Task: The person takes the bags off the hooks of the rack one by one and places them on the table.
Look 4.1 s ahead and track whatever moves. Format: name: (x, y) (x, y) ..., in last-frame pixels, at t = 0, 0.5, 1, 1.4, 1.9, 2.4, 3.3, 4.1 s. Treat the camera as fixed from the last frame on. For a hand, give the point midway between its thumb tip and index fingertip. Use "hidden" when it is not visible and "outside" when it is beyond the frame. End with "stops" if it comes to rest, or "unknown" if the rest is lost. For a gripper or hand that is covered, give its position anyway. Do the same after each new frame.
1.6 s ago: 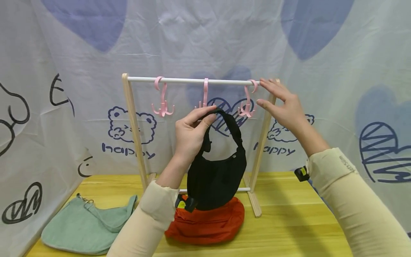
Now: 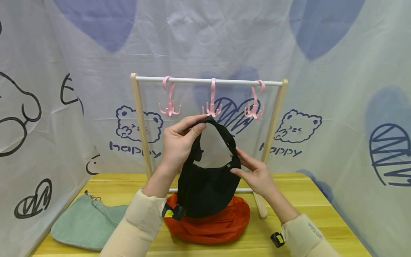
black shoulder bag: (208, 186) (208, 190) (212, 194) (214, 194) (217, 190) (221, 186) (226, 184) (227, 184)
left hand: (204, 121) (199, 121) (197, 125) (196, 131) (194, 139) (195, 147) (190, 157) (183, 162)
right hand: (232, 158) (232, 162) (235, 166) (242, 164) (247, 159) (251, 152) (255, 148) (259, 151)

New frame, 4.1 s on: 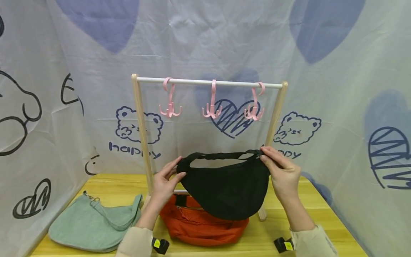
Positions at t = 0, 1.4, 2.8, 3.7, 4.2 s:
black shoulder bag: (226, 186) (238, 190) (280, 197) (302, 200) (308, 206)
left hand: (183, 163) (196, 162) (239, 169) (260, 178) (264, 181)
right hand: (259, 152) (276, 161) (311, 164) (326, 165) (331, 170)

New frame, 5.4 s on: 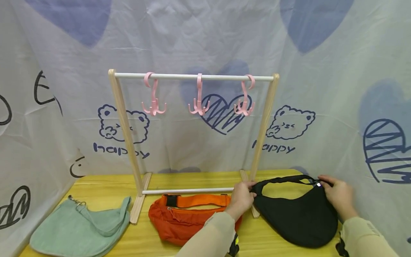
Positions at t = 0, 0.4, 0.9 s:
right hand: (313, 177) (311, 181) (308, 185)

